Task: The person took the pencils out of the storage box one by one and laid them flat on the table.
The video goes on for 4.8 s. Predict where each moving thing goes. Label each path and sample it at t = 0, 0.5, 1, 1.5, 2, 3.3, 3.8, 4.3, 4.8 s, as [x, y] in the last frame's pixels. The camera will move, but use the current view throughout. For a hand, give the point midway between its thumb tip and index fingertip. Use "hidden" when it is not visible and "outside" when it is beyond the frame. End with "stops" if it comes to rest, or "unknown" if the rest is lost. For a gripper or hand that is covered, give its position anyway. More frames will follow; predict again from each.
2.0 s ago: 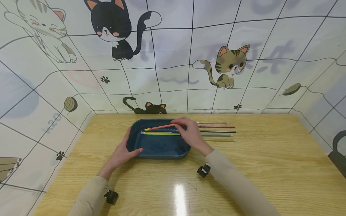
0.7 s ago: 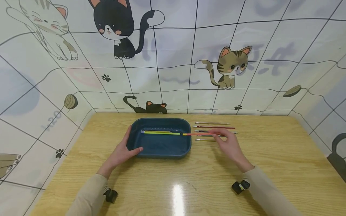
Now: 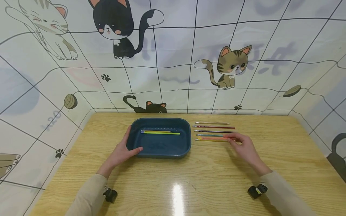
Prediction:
right hand: [228, 138] [228, 143] [228, 146] [227, 146] [226, 144] [204, 134] [192, 130] [181, 131] [172, 133]

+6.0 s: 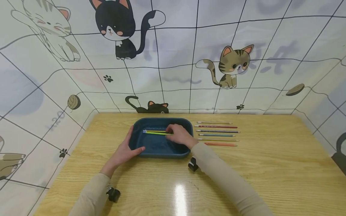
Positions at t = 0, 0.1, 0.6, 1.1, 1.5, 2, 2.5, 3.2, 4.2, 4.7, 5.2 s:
neon green pencil: [162, 134] [162, 135] [162, 136] [160, 135] [157, 133] [160, 129] [166, 129] [196, 133] [224, 141] [223, 147] [221, 150]
right hand: [168, 135] [168, 137] [171, 137] [169, 137] [168, 133] [168, 129] [176, 128] [207, 133] [237, 141] [234, 147] [232, 151]

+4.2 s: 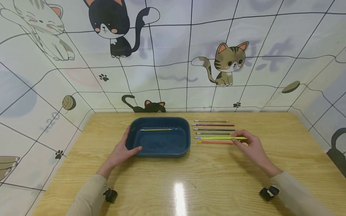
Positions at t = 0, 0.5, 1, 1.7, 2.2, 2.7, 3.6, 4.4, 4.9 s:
neon green pencil: [221, 138] [220, 145] stops
right hand: [234, 139] [231, 145] [230, 149] [230, 149] [230, 148] [228, 145] [214, 137] [195, 133] [182, 132]

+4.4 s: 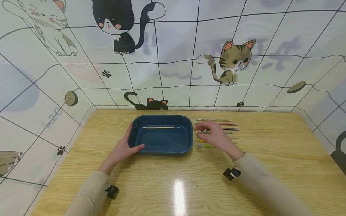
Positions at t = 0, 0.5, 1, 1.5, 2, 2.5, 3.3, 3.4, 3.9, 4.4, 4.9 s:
right hand: [198, 132] [185, 131] [172, 131] [166, 130] [162, 129] [162, 130] [163, 133] [163, 133] [166, 134] [164, 133] [165, 129]

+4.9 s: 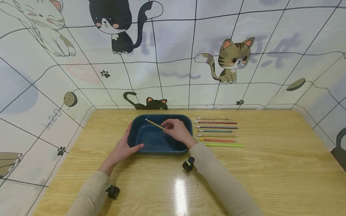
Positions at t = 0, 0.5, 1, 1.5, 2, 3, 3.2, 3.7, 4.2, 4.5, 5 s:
thin yellow pencil with white eraser: [159, 126] [162, 127] [169, 131] [183, 136] [199, 140] [217, 147] stops
right hand: [164, 129] [170, 130] [179, 136] [193, 140] [210, 142] [229, 150] stops

